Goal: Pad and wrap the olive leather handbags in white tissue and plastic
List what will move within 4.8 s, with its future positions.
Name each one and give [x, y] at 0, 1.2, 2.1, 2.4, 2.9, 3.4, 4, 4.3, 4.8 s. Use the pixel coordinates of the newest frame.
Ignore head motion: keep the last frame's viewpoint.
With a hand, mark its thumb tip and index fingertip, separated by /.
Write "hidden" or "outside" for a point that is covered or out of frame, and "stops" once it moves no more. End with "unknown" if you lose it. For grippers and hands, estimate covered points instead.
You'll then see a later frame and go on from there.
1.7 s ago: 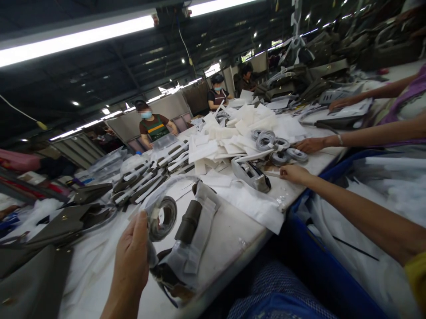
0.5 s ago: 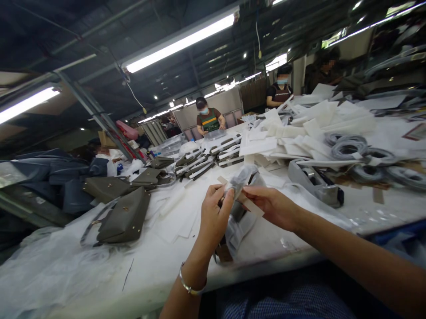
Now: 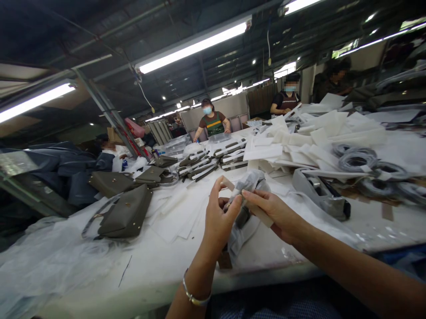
plastic-wrapped olive handbag with coiled strap: [242, 211] [248, 211] [256, 200] [252, 213] [253, 213] [251, 211] [248, 208] [246, 205] [247, 202]
small cream paper band: [248, 202] [241, 198] [242, 198] [243, 200] [241, 201] [239, 199] [239, 198] [242, 200] [241, 202]
right hand: [244, 191]/[239, 196] [245, 202]/[244, 202] [246, 202]/[245, 201] [251, 204]/[248, 201] [329, 190]/[332, 195] [342, 193]/[339, 196] [307, 208]/[305, 210] [253, 208]/[253, 214] [246, 205]/[249, 214]

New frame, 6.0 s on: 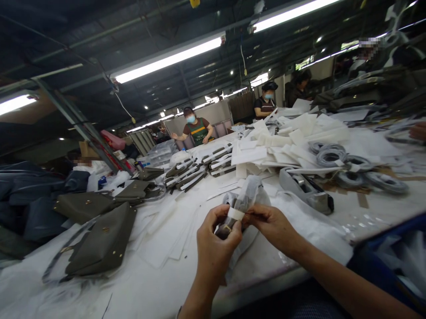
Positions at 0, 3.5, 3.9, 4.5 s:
olive handbag with gold clasp: [102, 241] [112, 222] [111, 182] [247, 240]
left hand: [237, 223]/[230, 209] [120, 225]/[111, 228] [107, 199]/[96, 204] [258, 282]/[248, 241]

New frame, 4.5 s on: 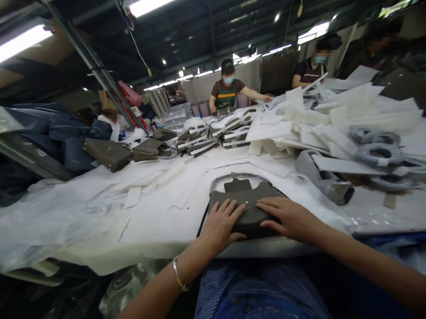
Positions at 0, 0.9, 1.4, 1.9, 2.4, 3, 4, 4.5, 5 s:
white tissue sheet: [180, 191] [180, 191] [180, 191] [174, 193] [179, 177] hidden [239, 209] [245, 207] [243, 207]
left hand: [247, 240]/[246, 208] [250, 241]/[252, 219] [249, 239]/[249, 219] [248, 239]/[247, 216] [247, 239]/[246, 217] [247, 238]/[247, 219] [251, 243]/[252, 234] [241, 215]/[239, 199] [242, 215]/[239, 199]
right hand: [263, 224]/[252, 204] [254, 220]/[246, 214] [227, 205]/[228, 206] [184, 186]/[184, 188] [193, 168]/[191, 168] unknown

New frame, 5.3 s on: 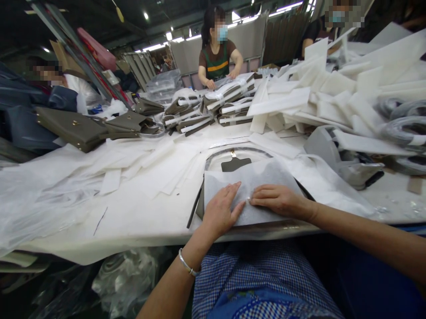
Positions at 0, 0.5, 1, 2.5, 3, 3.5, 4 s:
white tissue sheet: [245, 194] [245, 194] [247, 187] [243, 173] [243, 182] [249, 181] [257, 186]
left hand: [244, 203]/[240, 184] [247, 206]/[246, 194] [246, 216]/[239, 189] [235, 178]/[228, 182] [235, 187]/[226, 181] [250, 197]/[248, 184] [254, 215]/[250, 188]
right hand: [260, 205]/[249, 204] [259, 200]/[248, 200] [257, 211]/[241, 189] [251, 176]/[256, 177] [249, 182]/[256, 181] [248, 182]/[255, 182] [245, 172]/[250, 170]

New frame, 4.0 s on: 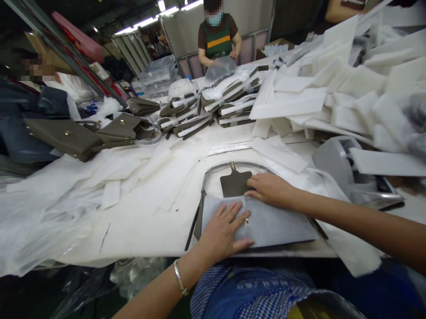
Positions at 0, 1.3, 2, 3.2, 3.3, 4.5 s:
olive handbag with gold clasp: [248, 217] [246, 222] [242, 219] [246, 221] [246, 221] [247, 232]
white tissue sheet: [256, 222] [249, 245] stops
flat white foam pad: [280, 155] [280, 155] [280, 155] [277, 167] [241, 187] [240, 221]
left hand: [253, 245]/[249, 212] [248, 256]/[255, 246] [247, 258]/[259, 249] [246, 259]/[254, 244] [246, 259]/[255, 243] [249, 251]/[256, 234]
right hand: [245, 192]/[251, 188] [260, 224]/[242, 224] [247, 227]/[245, 228] [271, 176]/[262, 168] [266, 197]/[251, 187] [273, 237]/[249, 226]

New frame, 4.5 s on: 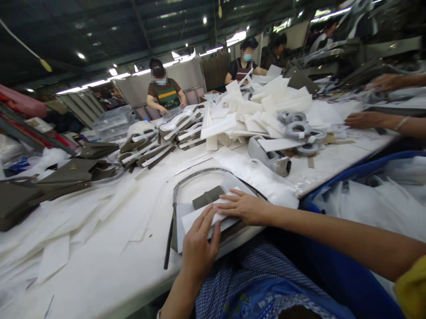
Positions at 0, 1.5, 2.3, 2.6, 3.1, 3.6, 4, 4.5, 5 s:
white tissue sheet: [213, 218] [213, 218] [213, 218] [213, 218] [213, 218] [213, 218] [213, 218] [205, 222] [202, 219]
flat white foam pad: [208, 214] [221, 210] [210, 209] [211, 207] [207, 212] [210, 213] [212, 213] [207, 218] [204, 215]
long folded white foam strip: hidden [242, 236] [228, 245] [231, 223] hidden hidden hidden [234, 222] [233, 212]
left hand: [214, 227]/[216, 210] [220, 232]/[222, 214] [217, 229]/[216, 208] [220, 233]/[215, 206] [209, 229]/[218, 211] [223, 223]/[228, 205] [221, 224]/[228, 207] [214, 229]/[222, 211] [214, 228]/[215, 210]
right hand: [235, 215]/[215, 214] [272, 303]/[256, 267] [245, 235]/[233, 233] [234, 228]/[225, 225] [243, 212]/[225, 208] [244, 211]/[229, 209] [263, 222]/[257, 210] [249, 223]/[242, 207] [249, 226]/[238, 211]

